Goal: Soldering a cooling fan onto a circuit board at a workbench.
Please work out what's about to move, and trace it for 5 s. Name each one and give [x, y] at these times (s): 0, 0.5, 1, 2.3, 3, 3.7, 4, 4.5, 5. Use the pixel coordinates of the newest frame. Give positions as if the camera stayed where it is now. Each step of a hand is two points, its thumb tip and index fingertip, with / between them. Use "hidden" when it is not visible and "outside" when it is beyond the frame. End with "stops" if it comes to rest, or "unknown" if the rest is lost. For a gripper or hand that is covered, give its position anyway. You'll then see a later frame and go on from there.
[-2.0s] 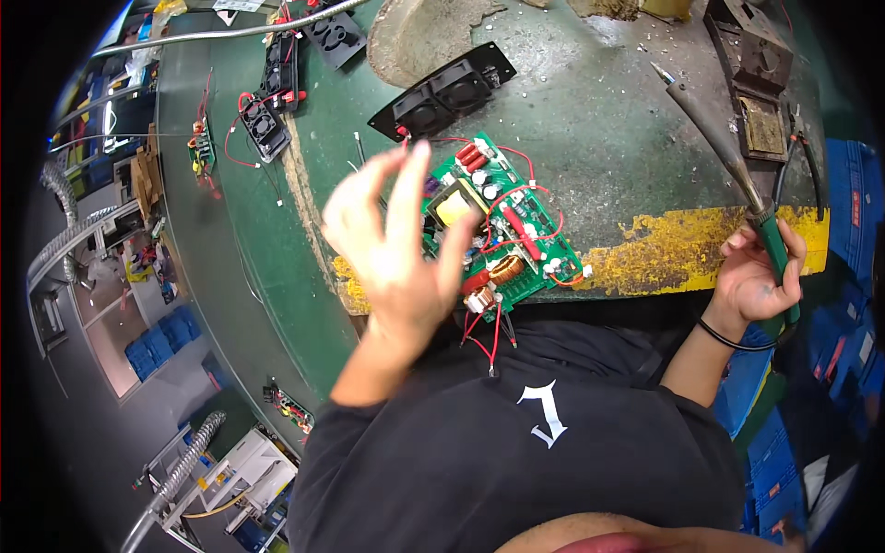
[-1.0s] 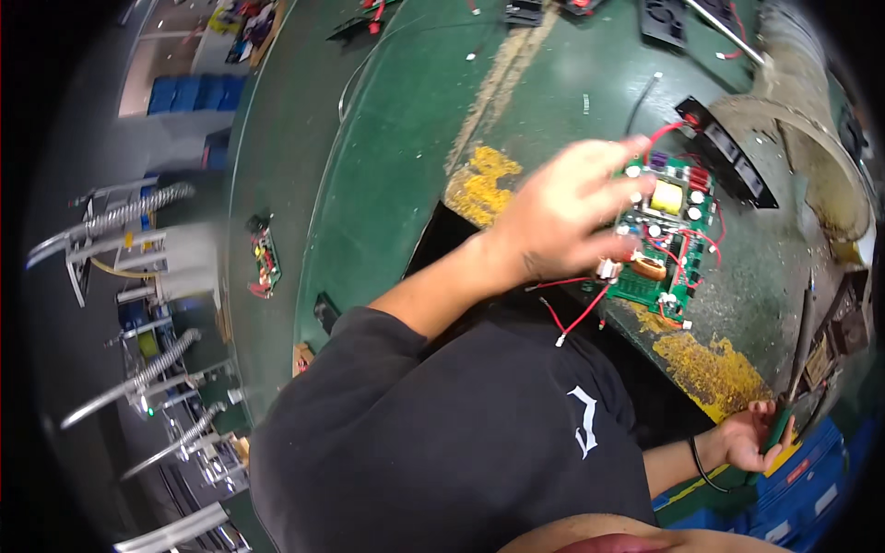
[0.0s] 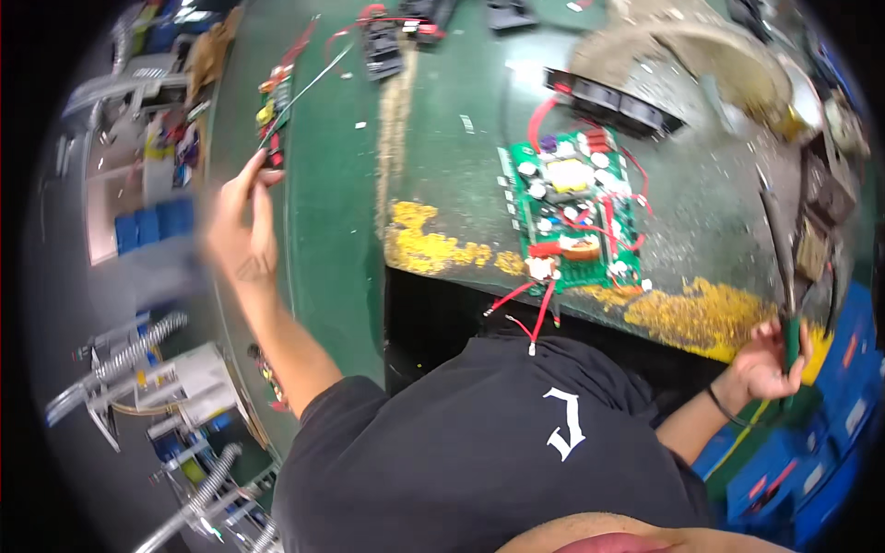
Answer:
green-handled soldering iron: [787, 288] [777, 283] [749, 267] [732, 246] [735, 247] [757, 277] [765, 280] [770, 289] [772, 295]
green circuit board with yellow transformer: [575, 210] [575, 210] [575, 210] [575, 210] [575, 210] [579, 212] [583, 212] [612, 239] [615, 237]
black dual-fan panel: [613, 105] [613, 105] [613, 105] [613, 105] [613, 105] [613, 105] [614, 105] [625, 84] [624, 74]
long silver solder wire: [310, 84] [462, 316] [521, 74] [517, 79] [510, 70] [463, 100] stops
left hand: [262, 181]/[262, 153] [485, 161]/[500, 140] [632, 163]/[631, 156] [633, 161]/[636, 150] [565, 208]/[576, 188] [546, 206]/[530, 161] [552, 208]/[541, 159] [606, 205]/[599, 162] [653, 171]/[652, 158]
right hand: [800, 369]/[806, 327] [797, 373]/[800, 327] [788, 349]/[784, 302] [782, 316]/[769, 272] [782, 319]/[770, 274] [788, 359]/[785, 314] [792, 366]/[791, 318] [793, 374]/[794, 327] [793, 376]/[794, 332]

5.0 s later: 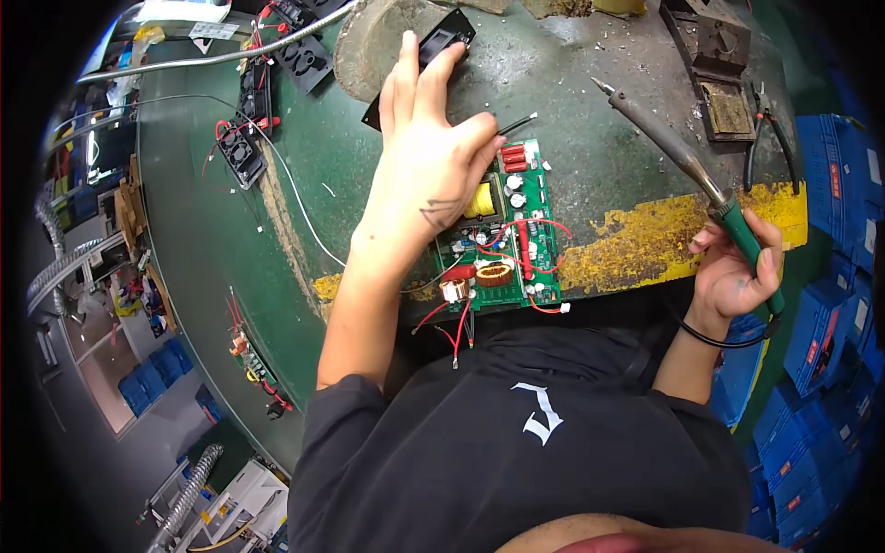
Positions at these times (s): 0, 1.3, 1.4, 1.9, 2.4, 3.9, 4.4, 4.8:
green-handled soldering iron: [705, 184] [703, 184] [698, 183] [646, 178] [642, 172] [645, 171] stops
black dual-fan panel: [420, 66] [449, 103] [449, 104] [448, 107] [446, 106] [445, 104] stops
right hand: [772, 257]/[750, 209] [775, 268]/[753, 216] [773, 264]/[751, 213] [737, 237]/[701, 193] [731, 223]/[694, 180] [732, 223]/[692, 178] [732, 218]/[691, 174] [734, 214]/[693, 173]

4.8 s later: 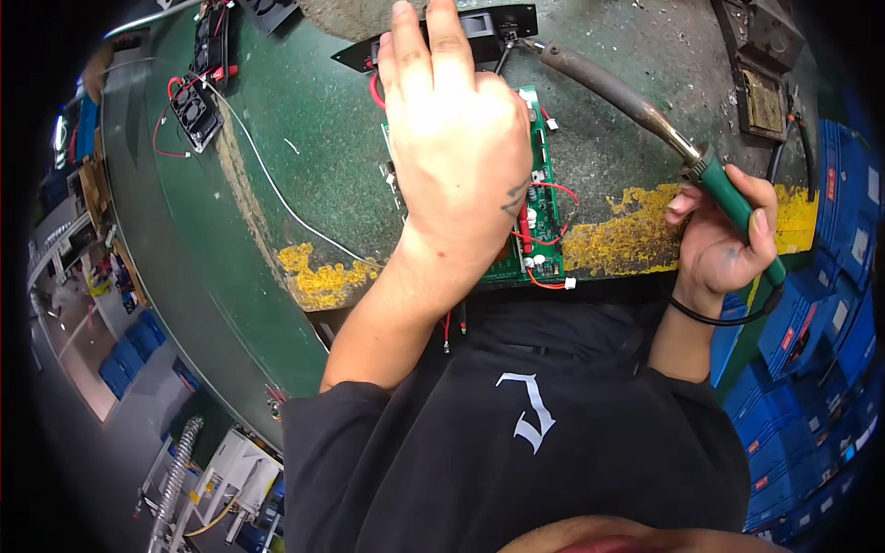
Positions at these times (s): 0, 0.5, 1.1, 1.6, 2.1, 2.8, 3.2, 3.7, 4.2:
green-handled soldering iron: [679, 144] [699, 151] [685, 157] [673, 149] stops
left hand: [498, 76]/[487, 80] [506, 88]/[489, 81] [528, 86]/[509, 81] [548, 58]/[523, 48] [547, 67]/[526, 54] [541, 72]/[519, 62] [537, 72]/[515, 66] [547, 49]/[537, 30] [551, 80]/[547, 46]
right hand: [764, 219]/[728, 165] [778, 236]/[752, 182] [773, 234]/[743, 180] [767, 225]/[730, 171] [762, 217]/[726, 168] [760, 214]/[725, 169] stops

